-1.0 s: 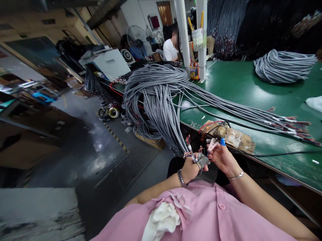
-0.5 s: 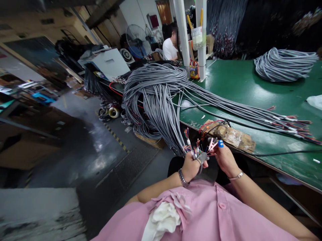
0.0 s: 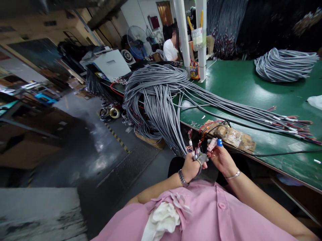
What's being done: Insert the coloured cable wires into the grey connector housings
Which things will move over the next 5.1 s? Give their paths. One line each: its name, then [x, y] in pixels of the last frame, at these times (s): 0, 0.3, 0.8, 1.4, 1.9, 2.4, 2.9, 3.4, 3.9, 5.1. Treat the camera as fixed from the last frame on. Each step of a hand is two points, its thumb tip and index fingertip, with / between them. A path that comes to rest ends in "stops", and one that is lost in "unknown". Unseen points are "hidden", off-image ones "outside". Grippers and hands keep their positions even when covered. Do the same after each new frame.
left hand: [206, 154]/[206, 166] [203, 158]/[204, 169] [207, 165]/[207, 172] [208, 166]/[207, 173] [204, 156]/[206, 166] [211, 155]/[210, 165] [207, 157]/[206, 167] [209, 154]/[209, 164] [206, 161]/[205, 170] [203, 158]/[204, 167]
right hand: [219, 140]/[212, 142] [218, 145]/[209, 151] [208, 158]/[206, 159] [205, 158]/[206, 160] [219, 144]/[212, 149] [219, 141]/[211, 143] [218, 142]/[212, 145] [218, 140]/[212, 143] [212, 153]/[209, 156] [207, 159]/[208, 160]

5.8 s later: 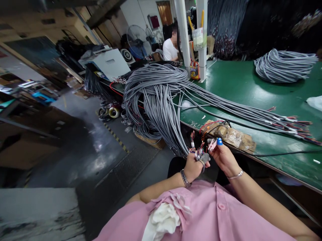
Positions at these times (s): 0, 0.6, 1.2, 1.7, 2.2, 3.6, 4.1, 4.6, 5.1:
bunch of grey cable ends with coloured wires: [197, 153] [192, 153] [196, 150] [196, 151] [190, 156] [162, 168] [196, 170] [186, 160] [193, 163]
left hand: [208, 154]/[209, 164] [206, 155]/[207, 164] [210, 153]/[209, 162] [208, 154]/[209, 163] [203, 161]/[204, 167] [177, 164]/[185, 163] [204, 174]/[205, 176] [199, 165]/[198, 172] [204, 171]/[200, 173]
right hand: [219, 140]/[211, 142] [218, 142]/[212, 145] [220, 139]/[211, 143] [219, 140]/[212, 143] [220, 145]/[213, 149] [224, 169]/[221, 166] [203, 177]/[201, 177] [217, 160]/[215, 159] [200, 164]/[202, 164]

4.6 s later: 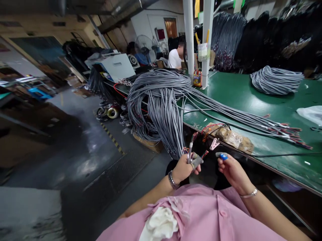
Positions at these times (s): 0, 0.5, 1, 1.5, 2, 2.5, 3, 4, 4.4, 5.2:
bunch of grey cable ends with coloured wires: [191, 155] [196, 158] [193, 155] [190, 153] [196, 155] [193, 155] [196, 155] [198, 149] stops
left hand: [203, 159]/[201, 167] [207, 166]/[203, 169] [207, 159]/[204, 164] [203, 152]/[202, 160] [209, 160]/[205, 165] [207, 157]/[204, 166] [208, 159]/[204, 166] [212, 151]/[209, 159] [214, 152]/[211, 160] [213, 149]/[210, 159]
right hand: [219, 157]/[217, 156] [204, 159]/[205, 161] [207, 156]/[208, 158] [206, 162]/[206, 163] [208, 157]/[208, 158] [209, 157]/[209, 159] [209, 156]/[208, 158] [221, 140]/[213, 146] stops

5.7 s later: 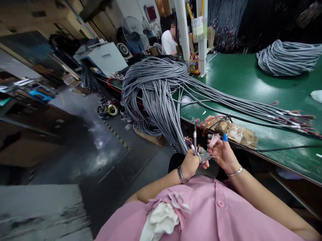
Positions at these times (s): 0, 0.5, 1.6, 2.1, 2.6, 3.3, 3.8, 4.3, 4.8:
bunch of grey cable ends with coloured wires: [195, 149] [195, 148] [194, 148] [196, 148] [196, 153] [200, 154] [195, 152] [193, 149] [197, 148]
left hand: [211, 152]/[208, 161] [210, 150]/[208, 158] [209, 150]/[206, 158] [210, 149]/[208, 158] [210, 158]/[207, 164] [213, 162]/[209, 167] [210, 157]/[207, 165] [209, 152]/[208, 159] [212, 151]/[209, 159]
right hand: [224, 135]/[213, 138] [219, 139]/[215, 144] [220, 137]/[213, 141] [220, 137]/[209, 141] [210, 153]/[209, 155] [208, 154]/[207, 156] [208, 152]/[207, 156] [222, 137]/[213, 143] [220, 136]/[213, 142]

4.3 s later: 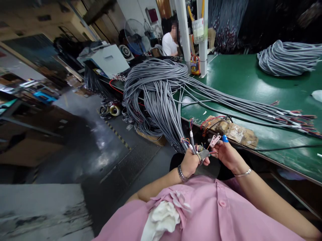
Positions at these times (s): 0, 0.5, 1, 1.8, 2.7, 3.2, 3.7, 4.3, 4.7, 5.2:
bunch of grey cable ends with coloured wires: [194, 149] [198, 147] [198, 148] [200, 146] [197, 154] [195, 151] [196, 152] [192, 151] [195, 152] [189, 149]
left hand: [209, 151]/[208, 159] [212, 150]/[210, 159] [213, 151]/[210, 158] [215, 149]/[211, 158] [211, 158]/[208, 164] [209, 155]/[207, 160] [210, 158]/[209, 164] [207, 153]/[206, 159] [209, 156]/[206, 161] [203, 150]/[203, 157]
right hand: [222, 137]/[213, 143] [221, 136]/[213, 142] [222, 136]/[213, 142] [221, 136]/[211, 142] [210, 154]/[210, 157] [211, 155]/[210, 154] [210, 154]/[209, 157] [214, 154]/[208, 154] [208, 153]/[210, 156] [209, 153]/[210, 156]

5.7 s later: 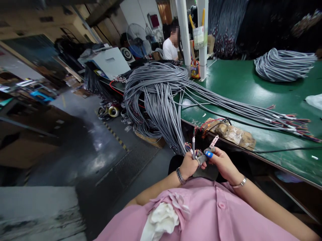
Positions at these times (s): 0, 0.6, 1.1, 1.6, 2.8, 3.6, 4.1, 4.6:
bunch of grey cable ends with coloured wires: [194, 152] [192, 150] [198, 147] [196, 149] [198, 153] [197, 148] [194, 150] [196, 148]
left hand: [207, 156]/[205, 164] [207, 153]/[206, 159] [212, 150]/[210, 160] [210, 152]/[209, 162] [212, 158]/[208, 163] [210, 150]/[209, 159] [209, 153]/[208, 161] [210, 148]/[210, 157]
right hand: [208, 153]/[207, 154] [220, 140]/[213, 145] [221, 136]/[212, 142] [222, 136]/[212, 141] [210, 153]/[210, 157] [218, 138]/[213, 142] [221, 137]/[212, 143] [221, 138]/[213, 142]

